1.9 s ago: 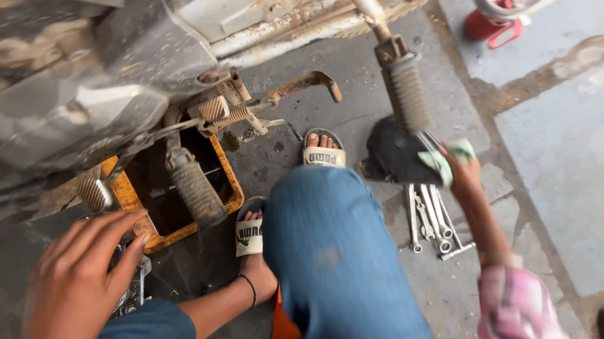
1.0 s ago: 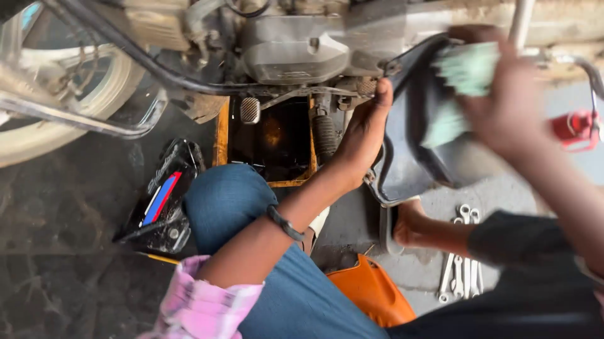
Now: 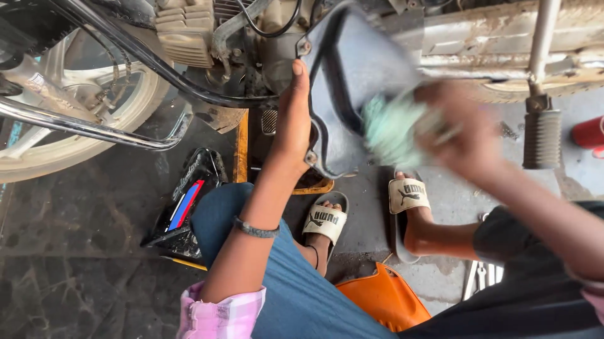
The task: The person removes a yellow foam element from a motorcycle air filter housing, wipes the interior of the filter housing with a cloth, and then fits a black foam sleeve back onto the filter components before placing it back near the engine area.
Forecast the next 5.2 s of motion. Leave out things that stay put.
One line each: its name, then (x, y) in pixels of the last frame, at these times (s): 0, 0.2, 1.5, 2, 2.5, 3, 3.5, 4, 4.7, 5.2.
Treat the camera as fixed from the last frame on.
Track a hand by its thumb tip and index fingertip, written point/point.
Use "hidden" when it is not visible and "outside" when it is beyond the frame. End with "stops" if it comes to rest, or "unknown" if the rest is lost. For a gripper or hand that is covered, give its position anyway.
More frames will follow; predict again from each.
black plastic air filter cover: (354, 85) (379, 101) (396, 144) (401, 166) (424, 129) (409, 98) (408, 145) (413, 141) (411, 97) (383, 99)
light green cloth: (396, 130) (458, 74) (455, 69) (386, 92) (358, 92) (352, 118) (420, 60) (399, 108) (377, 113) (385, 104)
left hand: (297, 66)/(327, 60) (307, 61)/(349, 60) (346, 87)/(337, 55) (359, 103)/(366, 100) (330, 87)/(349, 87) (336, 77)/(348, 85) (380, 101)/(382, 92) (369, 104)/(367, 120) (353, 87)/(353, 102) (349, 97)/(346, 112)
right hand: (418, 127)/(422, 106) (492, 50)/(484, 38) (448, 81)/(500, 39) (417, 114)/(402, 86) (371, 141)/(353, 98) (363, 166)/(363, 152) (407, 96)/(424, 62) (412, 100)/(407, 89) (373, 146)/(362, 121) (383, 114)/(387, 97)

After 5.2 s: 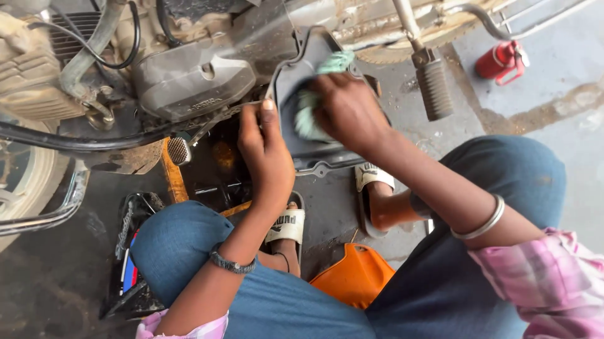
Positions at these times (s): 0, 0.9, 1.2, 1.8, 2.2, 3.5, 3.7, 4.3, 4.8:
black plastic air filter cover: (307, 99) (305, 98) (310, 114) (343, 141) (321, 125) (335, 126) (341, 137) (346, 151) (344, 139)
light green cloth: (316, 102) (314, 145) (329, 120) (360, 103) (336, 98) (352, 106) (359, 100) (341, 117) (370, 119)
left hand: (271, 105)/(276, 120) (260, 105)/(264, 112) (270, 105)/(275, 115) (306, 122)/(304, 129) (279, 112)/(281, 127) (301, 111)/(297, 118) (312, 118)/(297, 128) (329, 135)/(311, 142) (310, 122)/(296, 134)
right hand: (317, 111)/(316, 94) (308, 164)/(303, 147) (330, 129)/(328, 122) (370, 78)/(366, 65) (344, 112)/(334, 76) (353, 88)/(360, 83) (359, 83)/(365, 67) (345, 79)/(360, 84) (365, 90)/(374, 77)

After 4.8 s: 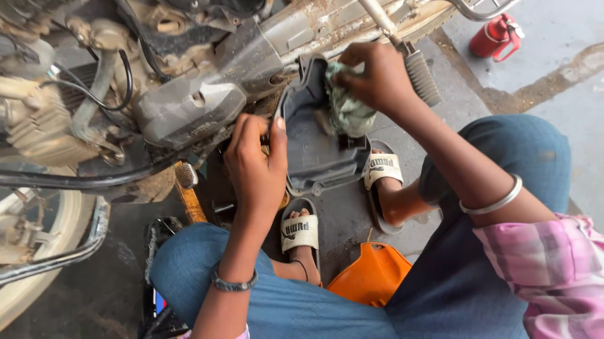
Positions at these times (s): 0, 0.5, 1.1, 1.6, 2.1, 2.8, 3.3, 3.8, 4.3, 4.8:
black plastic air filter cover: (316, 132) (328, 137) (318, 104) (313, 83) (270, 107) (239, 120) (245, 112) (250, 105) (247, 98) (224, 87)
light green cloth: (347, 104) (340, 97) (315, 120) (383, 50) (309, 87) (267, 161) (300, 104) (288, 129) (275, 155) (276, 149)
left hand: (279, 123)/(269, 137) (312, 129)/(299, 138) (292, 111)/(282, 122) (279, 82)/(267, 101) (235, 74)/(230, 94) (235, 112)/(211, 86) unknown
right hand: (336, 77)/(342, 62) (336, 61)/(347, 62) (302, 91)/(304, 91) (388, 13)/(394, 8) (329, 117)/(308, 100) (280, 167)/(255, 148) (301, 82)/(313, 58) (266, 151)/(242, 140) (280, 167)/(261, 159) (274, 158)/(262, 144)

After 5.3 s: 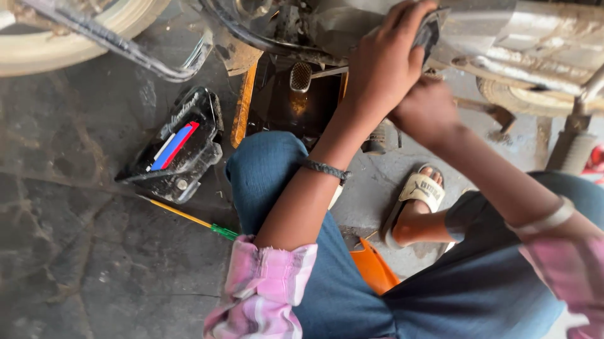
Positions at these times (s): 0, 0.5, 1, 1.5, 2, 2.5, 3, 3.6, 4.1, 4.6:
black plastic air filter cover: (428, 38) (429, 56) (422, 75) (407, 81) (416, 66) (414, 59) (431, 60) (426, 68) hidden hidden
light green cloth: (403, 117) (409, 113) (388, 147) (415, 148) (390, 112) (377, 116) (380, 151) (378, 150) (372, 153) (380, 142)
left hand: (418, 42)/outside (421, 40)/(425, 11) (422, 47)/(426, 17) (388, 40)/(387, 12) (391, 27)/(380, 31) (383, 28)/(378, 7) (409, 35)/(408, 19) (415, 24)/(403, 33) unknown
right hand: (394, 114)/(392, 104) (390, 132)/(387, 111) (388, 152)/(393, 134) (428, 140)/(426, 130) (383, 151)/(370, 124) (401, 154)/(377, 126) (384, 152)/(384, 122) (388, 152)/(385, 138) (365, 156)/(367, 133) (379, 152)/(379, 134)

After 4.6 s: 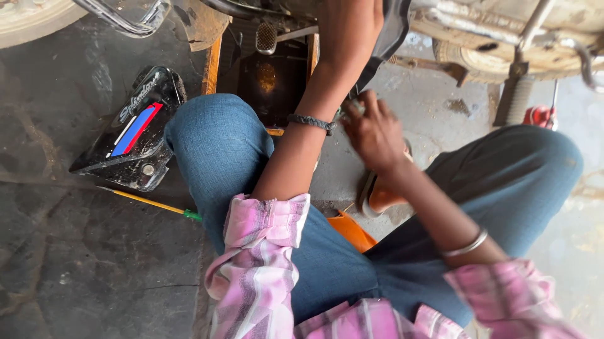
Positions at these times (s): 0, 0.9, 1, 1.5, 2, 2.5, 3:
light green cloth: (349, 111) (339, 125) (341, 119) (353, 128) (344, 137) (371, 104) (342, 129)
right hand: (349, 121)/(347, 104) (349, 103)/(366, 93) (356, 106)/(372, 96) (351, 106)/(366, 97) (347, 91)/(367, 81) (369, 72)/(376, 73) (352, 101)/(353, 89)

